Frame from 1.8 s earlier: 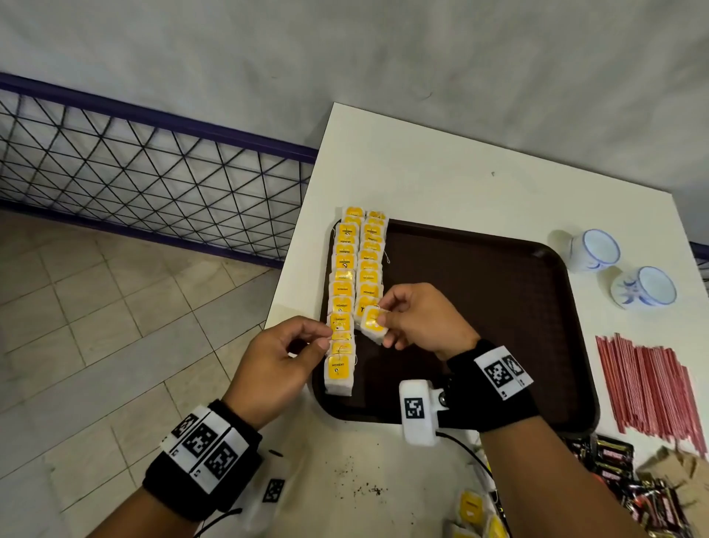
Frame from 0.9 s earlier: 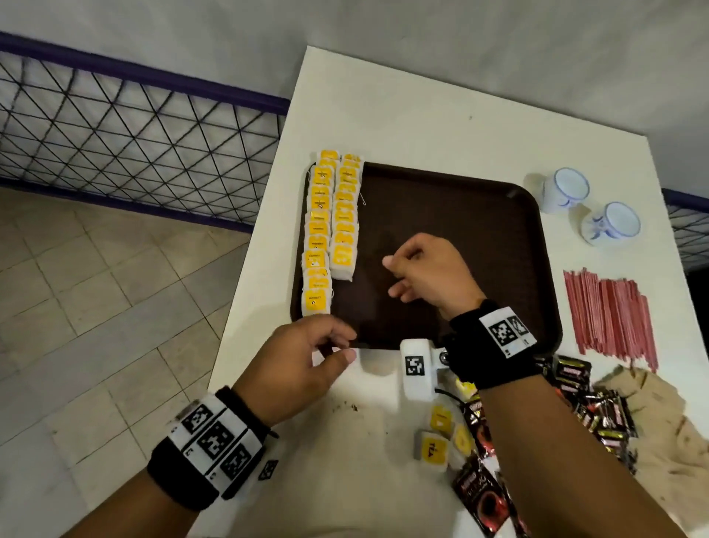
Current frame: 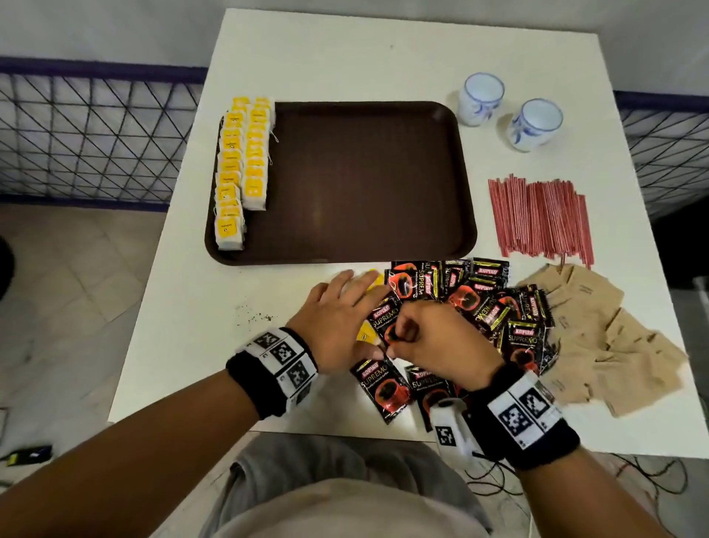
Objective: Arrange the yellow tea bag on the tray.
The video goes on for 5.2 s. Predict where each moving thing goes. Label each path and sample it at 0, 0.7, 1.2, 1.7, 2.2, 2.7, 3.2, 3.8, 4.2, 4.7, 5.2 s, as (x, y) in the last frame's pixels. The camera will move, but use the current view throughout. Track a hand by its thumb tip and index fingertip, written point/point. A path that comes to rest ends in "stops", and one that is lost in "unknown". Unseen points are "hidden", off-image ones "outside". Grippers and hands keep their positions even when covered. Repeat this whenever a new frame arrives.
bunch of yellow tea bags: (369, 322) (343, 309) (337, 313) (313, 281) (280, 255) (256, 236) (235, 239) (226, 253) stops
yellow tea bag: hidden hidden hidden hidden hidden hidden (209, 178) (218, 181) (213, 185) (210, 177) (199, 164)
left hand: (386, 354)/(387, 282) (331, 352)/(364, 308) (317, 335)/(339, 331) (319, 288)/(325, 271) (273, 232)/(287, 228) (249, 210)/(270, 211) (225, 209)/(244, 207) (210, 227)/(230, 226) stops
right hand: (386, 349)/(401, 339) (373, 353)/(387, 339) (384, 329)/(392, 322) (354, 281)/(355, 261) (303, 254)/(297, 242) (282, 239)/(270, 224) (277, 208)/(274, 206) (270, 201)/(269, 194) (257, 203)/(260, 198) (257, 192)/(256, 189) (262, 182)/(252, 174)

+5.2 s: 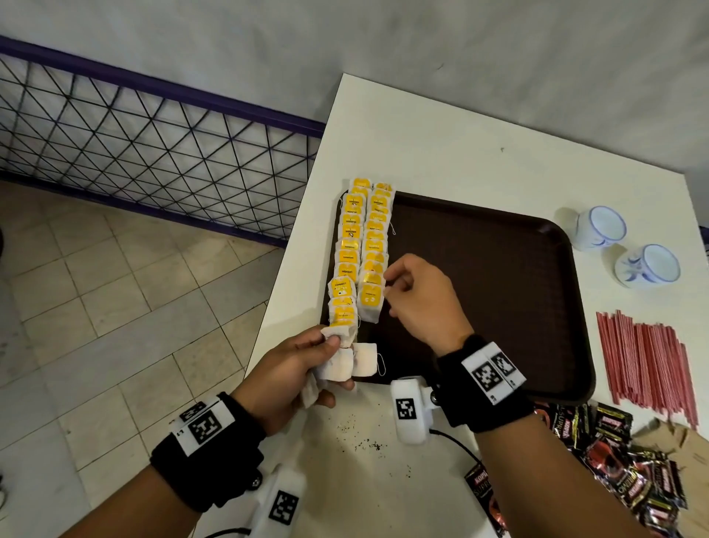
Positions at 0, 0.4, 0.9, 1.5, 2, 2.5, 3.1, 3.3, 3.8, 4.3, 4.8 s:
bunch of yellow tea bags: (339, 361) (340, 346) (311, 335) (327, 340) (337, 349) (338, 343) (350, 344) (348, 337) (340, 319) (327, 323) (328, 333)
yellow tea bag: hidden (371, 345) (387, 330) (376, 315) (371, 309) (375, 311) (379, 300) stops
yellow tea bag: hidden hidden hidden hidden hidden hidden (363, 320) (364, 328) (367, 325) (399, 306) (373, 328)
left hand: (339, 339)/(355, 336) (345, 324)/(361, 323) (315, 311)/(334, 308) (331, 319)/(349, 321) (341, 331)/(358, 338) (343, 323)/(355, 330) (355, 330)/(361, 333) (351, 323)/(363, 320) (364, 319)/(364, 308) (339, 319)/(345, 313) (336, 326)/(340, 321)
right hand: (390, 288)/(383, 280) (380, 344)/(374, 334) (392, 321)/(393, 322) (375, 314)/(388, 300) (367, 327)/(370, 319) (384, 315)/(377, 305) (374, 313)/(369, 301) (370, 323)/(367, 316) (361, 331)/(360, 312) (401, 302)/(410, 304) (376, 319)/(382, 319)

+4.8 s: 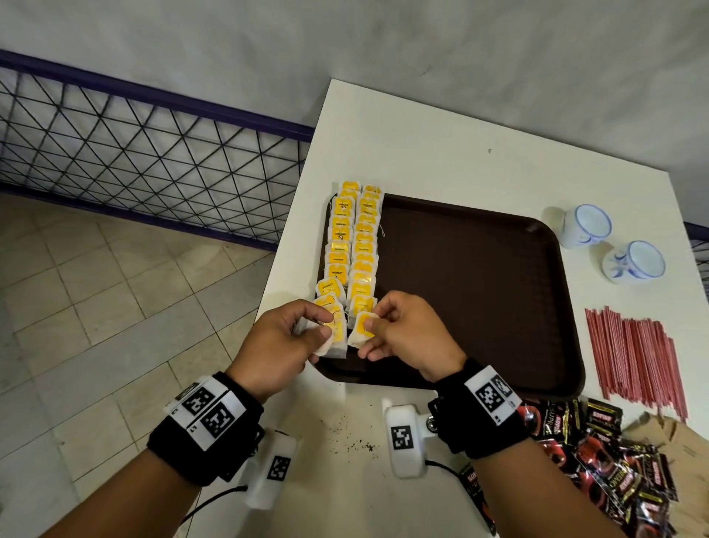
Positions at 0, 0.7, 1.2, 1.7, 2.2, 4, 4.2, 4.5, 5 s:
bunch of yellow tea bags: (318, 335) (305, 287) (310, 283) (330, 291) hidden hidden hidden hidden hidden
yellow tea bag: hidden hidden hidden (341, 290) (365, 295) (376, 348) stops
yellow tea bag: hidden hidden hidden hidden hidden hidden (363, 319) (364, 324) (391, 329)
left hand: (326, 327)/(330, 322) (315, 285)/(313, 277) (319, 279)/(324, 275) (336, 278)/(343, 273) (341, 281)/(355, 282) (388, 297)/(394, 284) (366, 317)/(369, 292) (361, 319)/(366, 310) (320, 310)/(319, 306)
right hand: (366, 320)/(372, 319) (361, 316)/(371, 308) (359, 309)/(360, 308) (358, 310)/(346, 279) (371, 292)/(370, 290) (364, 322)/(361, 324) (374, 317)/(377, 317) (370, 322)/(371, 317) (401, 325)/(405, 322)

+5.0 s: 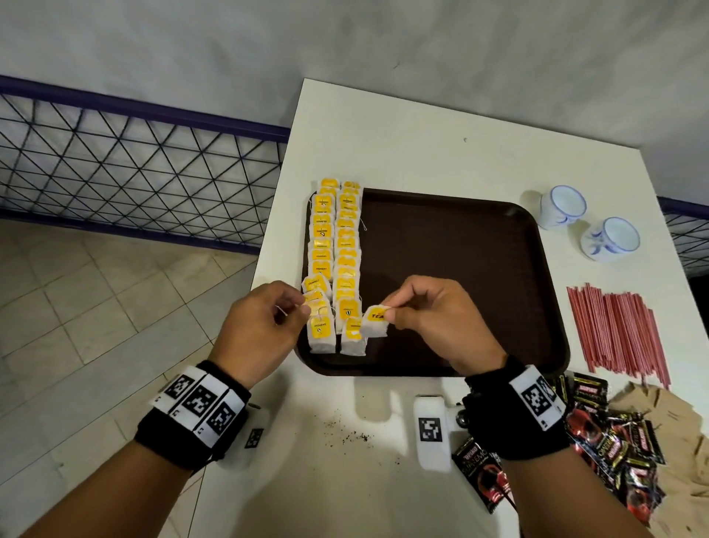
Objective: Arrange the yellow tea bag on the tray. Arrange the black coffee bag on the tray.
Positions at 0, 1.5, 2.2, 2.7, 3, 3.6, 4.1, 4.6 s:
yellow tea bag: (376, 319) (349, 346) (344, 354) stops
bunch of black coffee sachets: (587, 429) (587, 429) (587, 429) (587, 429) (585, 456) (607, 452) (597, 457) (606, 462)
left hand: (306, 307)/(305, 303) (311, 315)/(325, 295) (295, 321)/(295, 296) (416, 368)/(416, 342) (493, 453)/(506, 396) (520, 461)/(541, 390) (511, 468)/(534, 399) (508, 472)/(535, 392)
right hand: (386, 315)/(389, 312) (356, 329)/(357, 313) (481, 364)/(479, 356) (588, 422)/(594, 408) (595, 465)/(608, 410) (572, 458)/(582, 366) (575, 438)/(569, 394) (561, 427)/(568, 403)

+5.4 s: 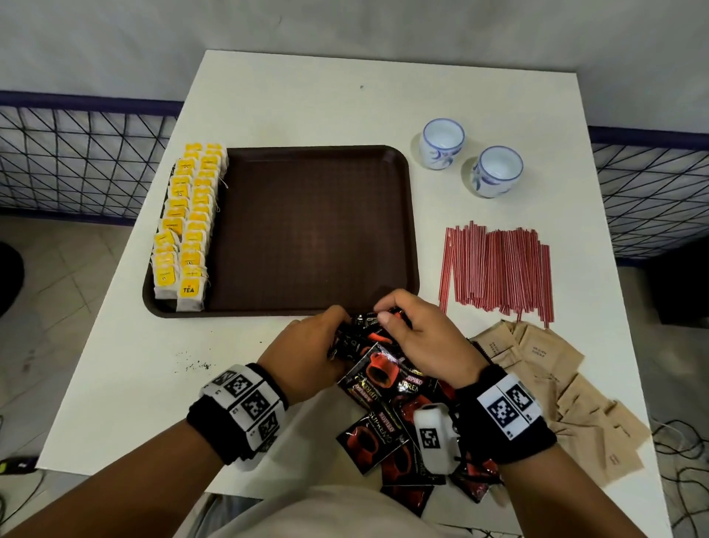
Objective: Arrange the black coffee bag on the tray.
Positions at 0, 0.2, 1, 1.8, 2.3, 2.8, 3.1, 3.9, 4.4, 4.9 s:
bunch of black coffee sachets: (371, 353) (367, 339) (343, 303) (296, 299) (189, 247) (131, 223) (117, 216) (102, 199) (99, 205) (98, 208)
black coffee sachet: hidden hidden hidden (324, 306) (248, 267) (204, 247) (201, 245) (256, 181) (260, 186) (238, 157)
left hand: (349, 359)/(348, 328) (349, 356)/(348, 317) (352, 308)/(354, 294) (304, 281)/(316, 277) (242, 257)/(243, 241) (191, 240)/(188, 222) (177, 233)/(176, 212) (146, 220)/(148, 205) (136, 224)/(138, 209) (135, 229)/(136, 213)
right hand: (379, 313)/(374, 311) (370, 340)/(369, 303) (361, 296)/(348, 265) (329, 277)/(322, 243) (278, 245)/(252, 225) (243, 230)/(210, 207) (239, 226)/(205, 207) (273, 185)/(262, 166) (278, 181)/(276, 173) (256, 158)/(253, 146)

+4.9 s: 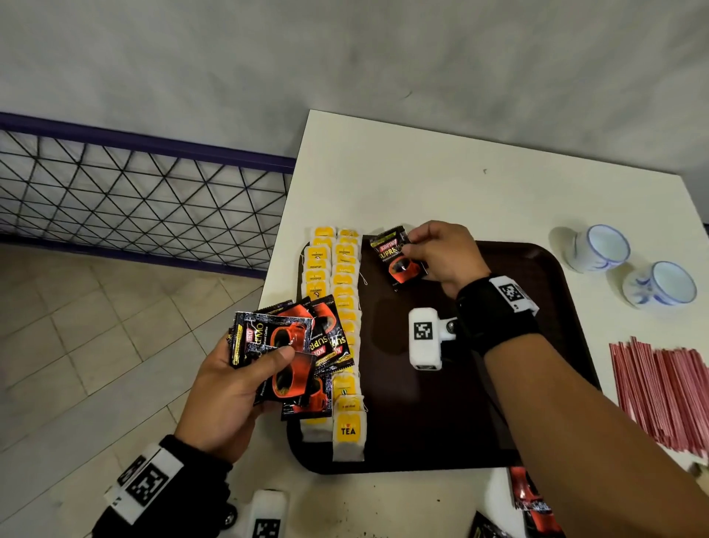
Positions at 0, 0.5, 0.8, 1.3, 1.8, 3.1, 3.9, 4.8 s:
bunch of black coffee sachets: (290, 354) (289, 349) (289, 348) (292, 345) (294, 342) (326, 333) (323, 342) (298, 340)
black coffee sachet: (397, 257) (381, 236) (378, 237) stops
black coffee sachet: hidden hidden hidden hidden hidden (361, 288) (396, 295) (420, 255)
left hand: (288, 354)/(278, 326) (289, 348)/(279, 321) (287, 349)/(279, 322) (293, 346)/(281, 318) (294, 342)/(282, 317) (325, 335)/(318, 313) (327, 340)/(322, 313) (293, 340)/(290, 320)
right hand: (403, 253)/(408, 243) (392, 238)/(399, 234) (393, 236)/(396, 236) (393, 237)/(397, 238) (396, 240)/(404, 250) (375, 303)/(388, 301) (400, 272)/(406, 283) (421, 263)/(418, 253)

